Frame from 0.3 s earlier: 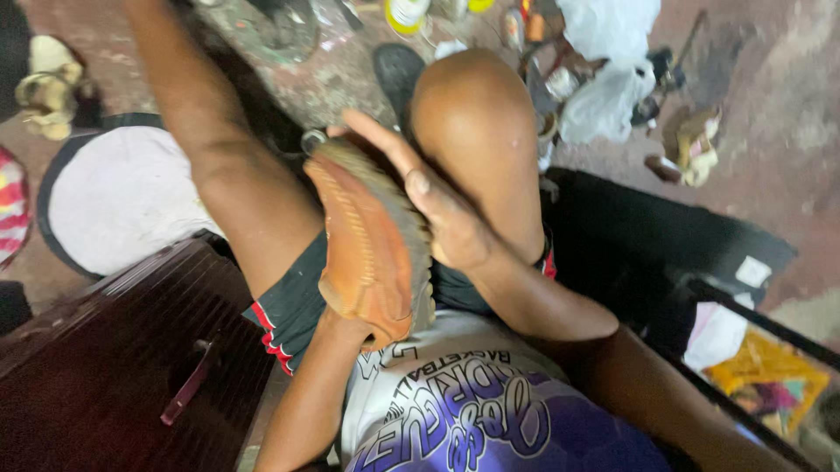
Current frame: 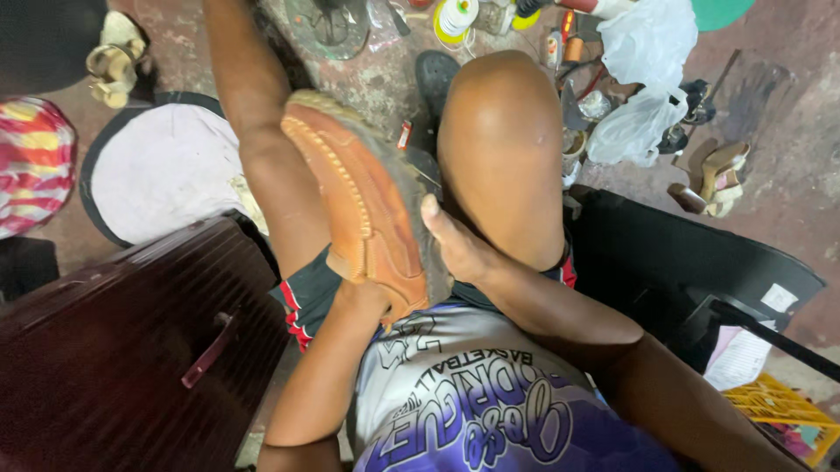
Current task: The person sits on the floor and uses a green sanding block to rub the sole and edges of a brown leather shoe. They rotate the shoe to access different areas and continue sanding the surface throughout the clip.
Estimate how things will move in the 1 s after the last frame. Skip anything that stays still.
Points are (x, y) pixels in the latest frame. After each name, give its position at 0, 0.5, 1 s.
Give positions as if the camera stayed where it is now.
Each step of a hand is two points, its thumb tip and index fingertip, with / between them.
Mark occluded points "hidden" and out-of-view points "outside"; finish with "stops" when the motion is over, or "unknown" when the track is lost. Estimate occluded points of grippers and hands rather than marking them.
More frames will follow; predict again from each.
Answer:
brown leather shoe: (370, 210) (369, 231) (353, 216)
left hand: (410, 217)/(404, 195) (363, 295)/(354, 287) (349, 266)/(343, 258)
right hand: (429, 198)/(408, 166) (403, 193)/(375, 210) (384, 189)/(357, 200)

